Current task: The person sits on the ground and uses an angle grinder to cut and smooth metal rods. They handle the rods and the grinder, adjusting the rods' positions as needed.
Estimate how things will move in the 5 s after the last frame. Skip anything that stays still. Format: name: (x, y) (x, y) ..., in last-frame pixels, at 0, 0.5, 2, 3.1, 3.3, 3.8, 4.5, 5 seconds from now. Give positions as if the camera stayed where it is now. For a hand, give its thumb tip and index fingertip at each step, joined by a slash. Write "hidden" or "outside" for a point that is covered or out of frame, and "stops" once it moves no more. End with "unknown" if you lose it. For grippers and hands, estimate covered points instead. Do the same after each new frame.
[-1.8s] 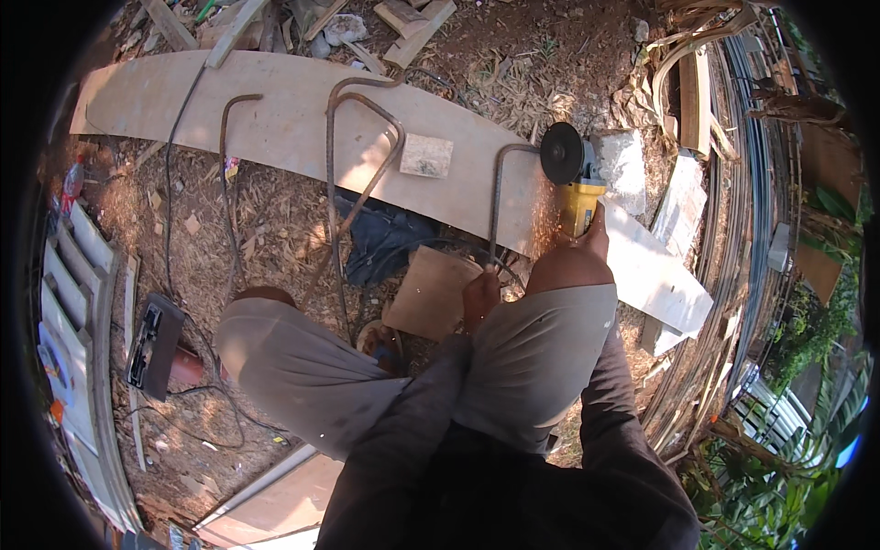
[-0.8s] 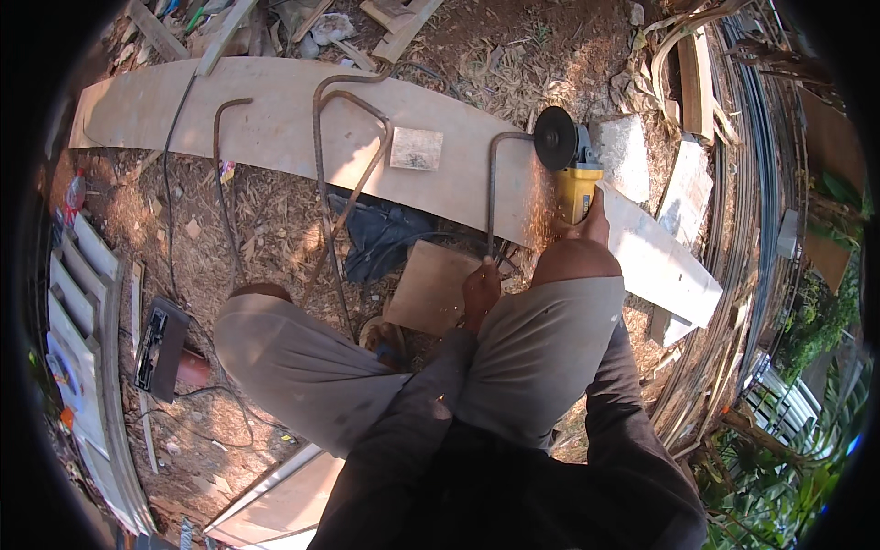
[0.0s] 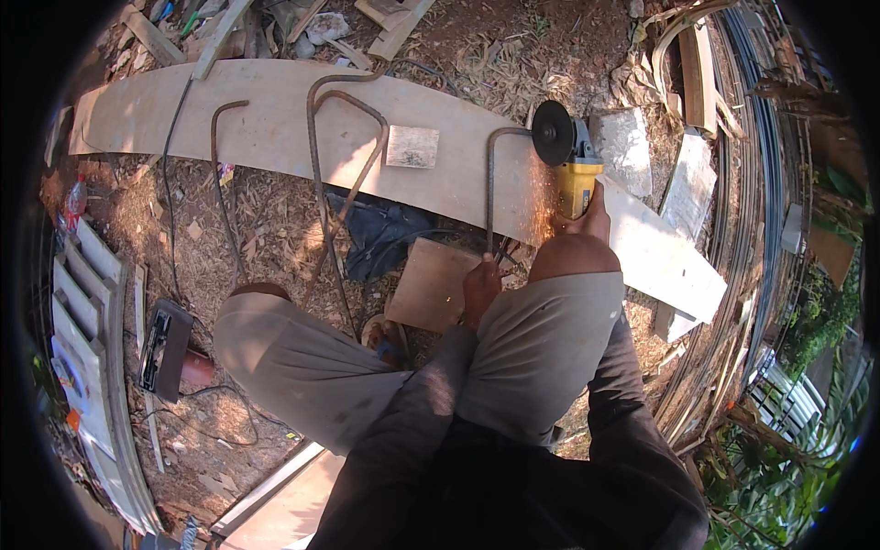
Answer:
bent steel rod: (490, 199) (490, 199) (498, 196) (496, 196) (494, 192) (61, 196) (227, 164) (228, 171)
left hand: (487, 253)/(496, 280) (487, 255)/(495, 280) (495, 252)/(500, 272) (496, 252)/(501, 269) (492, 248)/(498, 266) (44, 254)/(152, 243) (230, 204)/(240, 226) (335, 224)/(325, 224)

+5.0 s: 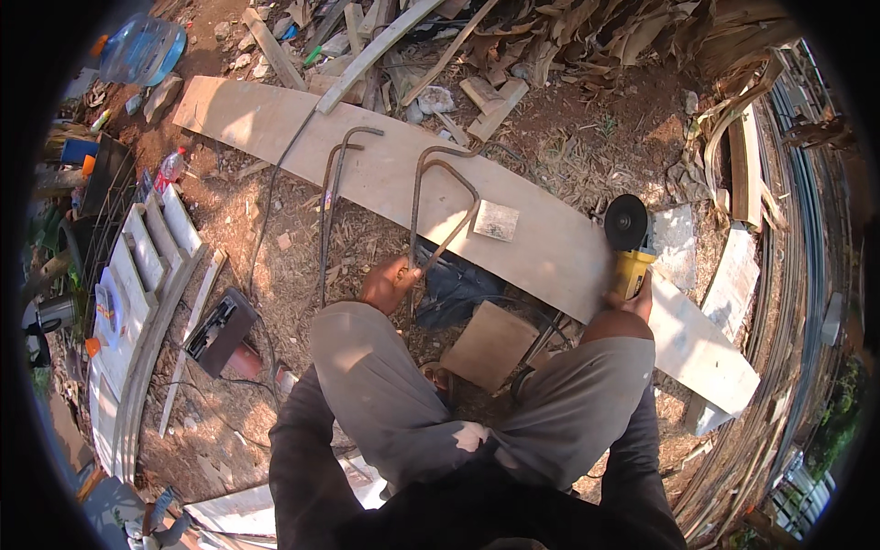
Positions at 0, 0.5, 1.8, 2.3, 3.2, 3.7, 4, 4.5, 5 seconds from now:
yellow angle grinder: (631, 268) (630, 273) (641, 296) (620, 271) (622, 260) stops
bent steel rod: (414, 227) (364, 132) (530, 279) (546, 274) (555, 267) stops
left hand: (417, 272)/(406, 271) (344, 178)/(351, 209) (520, 326)/(523, 345) (539, 315)/(540, 322) (547, 313)/(550, 313) (546, 310)/(551, 318) stops
right hand: (611, 291)/(634, 266) (610, 292)/(630, 268) (623, 318)/(648, 290) (605, 292)/(626, 265) (603, 286)/(627, 257) stops

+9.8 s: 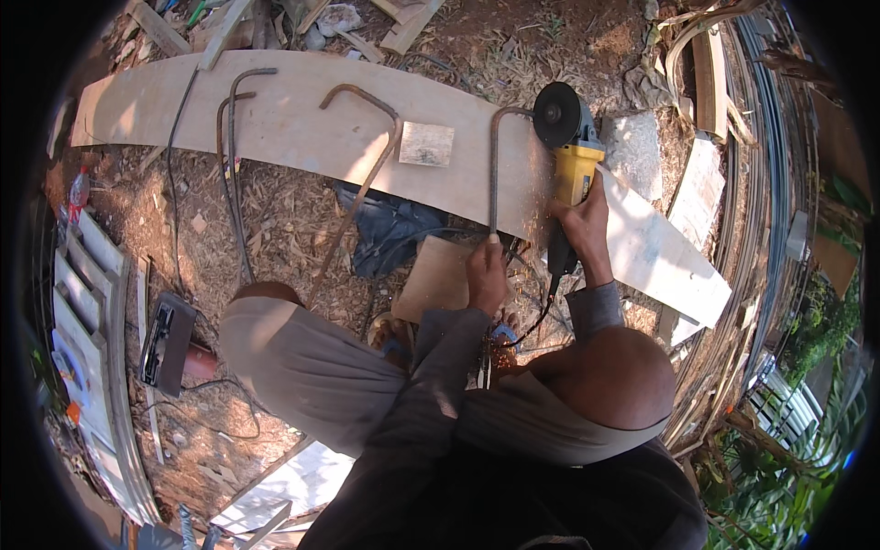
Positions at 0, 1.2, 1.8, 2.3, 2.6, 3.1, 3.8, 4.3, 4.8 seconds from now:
bent steel rod: (494, 181) (495, 184) (498, 178) (161, 293) (50, 343) (226, 202) (290, 186) stops
bent rusty steel rod: (364, 187) (364, 187) (364, 187) (364, 187) (364, 187) (364, 187) (364, 190) (78, 104) hidden
left hand: (492, 235)/(501, 254) (495, 237)/(502, 256) (489, 231)/(497, 255) (43, 291)/(74, 293) unknown

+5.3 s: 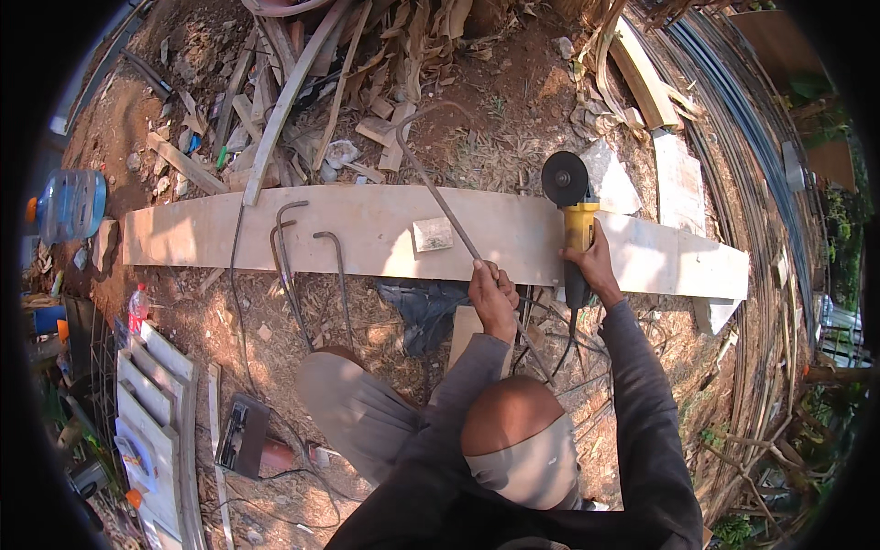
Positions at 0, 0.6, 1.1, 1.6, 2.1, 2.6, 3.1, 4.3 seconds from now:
yellow angle grinder: (579, 227) (571, 228) (546, 221) (542, 218) (544, 218) (547, 214) stops
bent rusty steel rod: (447, 209) (489, 258) (489, 264) (492, 266) (495, 266) stops
left hand: (474, 261)/(492, 279) (511, 310)/(525, 331) (514, 313)/(529, 333) (518, 310)/(533, 331) (520, 310)/(535, 331) (523, 311)/(538, 330) stops
right hand: (565, 252)/(576, 219) (565, 254)/(572, 213) (544, 249)/(552, 206) (539, 248)/(551, 207) (539, 247)/(551, 207) (543, 246)/(557, 202) (548, 244)/(558, 206) (547, 245)/(560, 198)

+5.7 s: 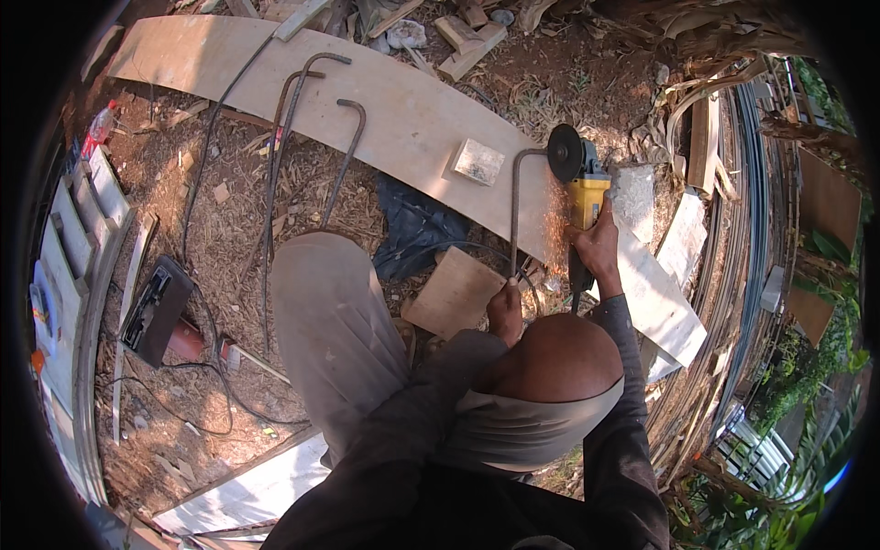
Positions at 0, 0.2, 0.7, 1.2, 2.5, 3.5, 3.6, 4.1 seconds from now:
yellow angle grinder: (587, 199) (587, 199) (587, 199) (588, 199) (589, 201) (640, 214) (654, 215) (647, 224)
bent rusty steel rod: (514, 223) (514, 223) (515, 222) (514, 223) (516, 227) (523, 216) (551, 207) (560, 197)
left hand: (512, 280)/(518, 296) (512, 280)/(517, 297) (512, 279)/(518, 293) (512, 280)/(517, 296) (514, 283)/(517, 296) (535, 280)/(531, 290) (550, 284)/(544, 286) (562, 282)/(561, 260)
right hand: (569, 228)/(600, 194) (569, 228)/(599, 190) (569, 228)/(601, 192) (567, 225)/(599, 192) (569, 229)/(597, 197) (614, 221)/(638, 208) (627, 217)/(648, 208) (619, 218)/(639, 216)

